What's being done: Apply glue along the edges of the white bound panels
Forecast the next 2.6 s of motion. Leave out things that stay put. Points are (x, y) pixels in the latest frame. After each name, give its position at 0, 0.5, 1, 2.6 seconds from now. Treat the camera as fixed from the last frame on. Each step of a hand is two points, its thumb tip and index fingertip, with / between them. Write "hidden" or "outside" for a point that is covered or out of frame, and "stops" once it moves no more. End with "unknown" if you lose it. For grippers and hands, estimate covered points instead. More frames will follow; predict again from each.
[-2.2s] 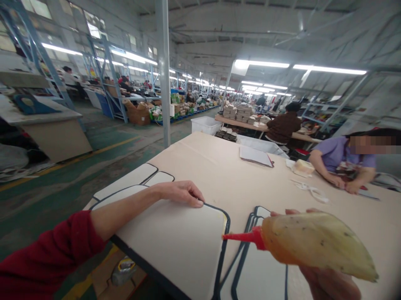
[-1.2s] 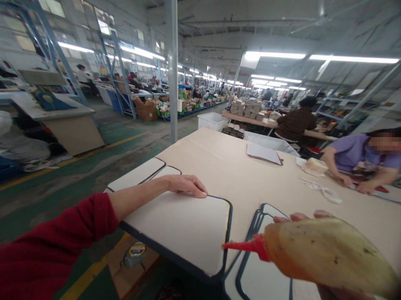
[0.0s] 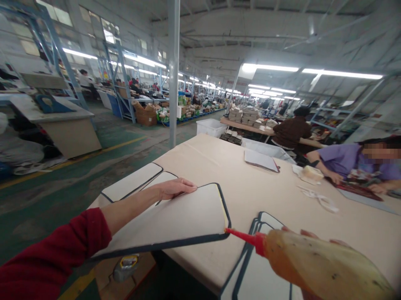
glue squeeze bottle with red nozzle: (313, 265) (309, 250) (290, 235) (231, 206)
white panel with dark binding: (169, 221) (172, 230) (173, 227) (153, 218)
left hand: (201, 192)/(196, 197) (202, 188)/(197, 194) (197, 186)/(191, 190) (180, 172)/(174, 177)
right hand: (329, 283)/(328, 246) (305, 261)/(321, 237) (286, 241)/(307, 222) (226, 209)/(236, 194)

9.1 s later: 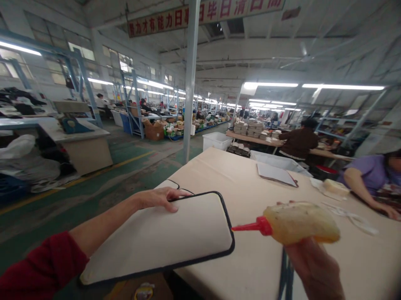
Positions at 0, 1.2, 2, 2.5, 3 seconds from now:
glue squeeze bottle with red nozzle: hidden hidden (313, 249) (306, 252) (292, 240)
white panel with dark binding: (163, 236) (164, 250) (164, 243) (170, 241) (174, 242)
left hand: (177, 214)/(191, 197) (177, 224)/(196, 211) (176, 215)/(192, 201) (180, 214)/(192, 199) (183, 211)/(193, 197)

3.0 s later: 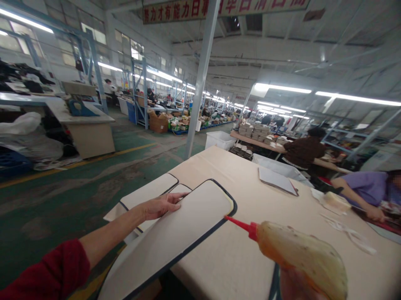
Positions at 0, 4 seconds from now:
white panel with dark binding: (170, 238) (181, 220)
left hand: (183, 208)/(193, 194) (190, 195)/(195, 186)

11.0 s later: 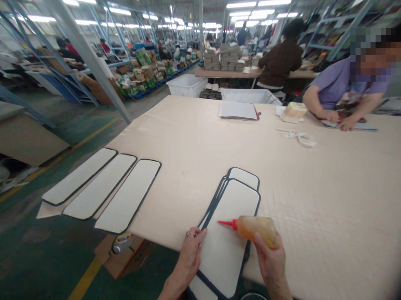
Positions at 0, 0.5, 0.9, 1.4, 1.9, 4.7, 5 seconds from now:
glue squeeze bottle with red nozzle: (254, 229) (274, 229) (261, 227) (282, 236) (338, 248) hidden hidden
white panel with dark binding: (228, 233) (225, 230) (223, 225) (235, 222) (162, 285) outside outside
left hand: (203, 241)/(207, 234) (215, 205)/(219, 200) (222, 200)/(222, 199) (246, 182)/(241, 183) (204, 240)/(216, 244) (50, 288)/(85, 264) (51, 284)/(83, 264)
right hand: (255, 231)/(265, 224) (285, 233)/(275, 224) (272, 229)/(264, 223) (299, 241)/(283, 231) (378, 298)/(330, 217) unknown

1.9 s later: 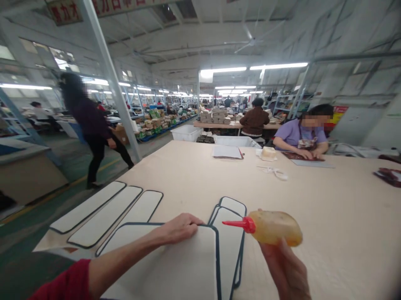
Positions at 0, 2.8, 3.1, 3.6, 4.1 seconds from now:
glue squeeze bottle with red nozzle: (271, 227) (202, 235) (194, 247) (178, 259) hidden
white panel with dark binding: (169, 265) (82, 278) (82, 274) (82, 266) (83, 257)
left hand: (198, 231)/(206, 239) (131, 228)/(135, 231) (130, 228)/(134, 231) (132, 221)/(131, 226) (133, 205)/(134, 209)
right hand: (275, 237)/(274, 216) (204, 217)/(209, 203) (195, 226)/(207, 209) (186, 238)/(194, 218) unknown

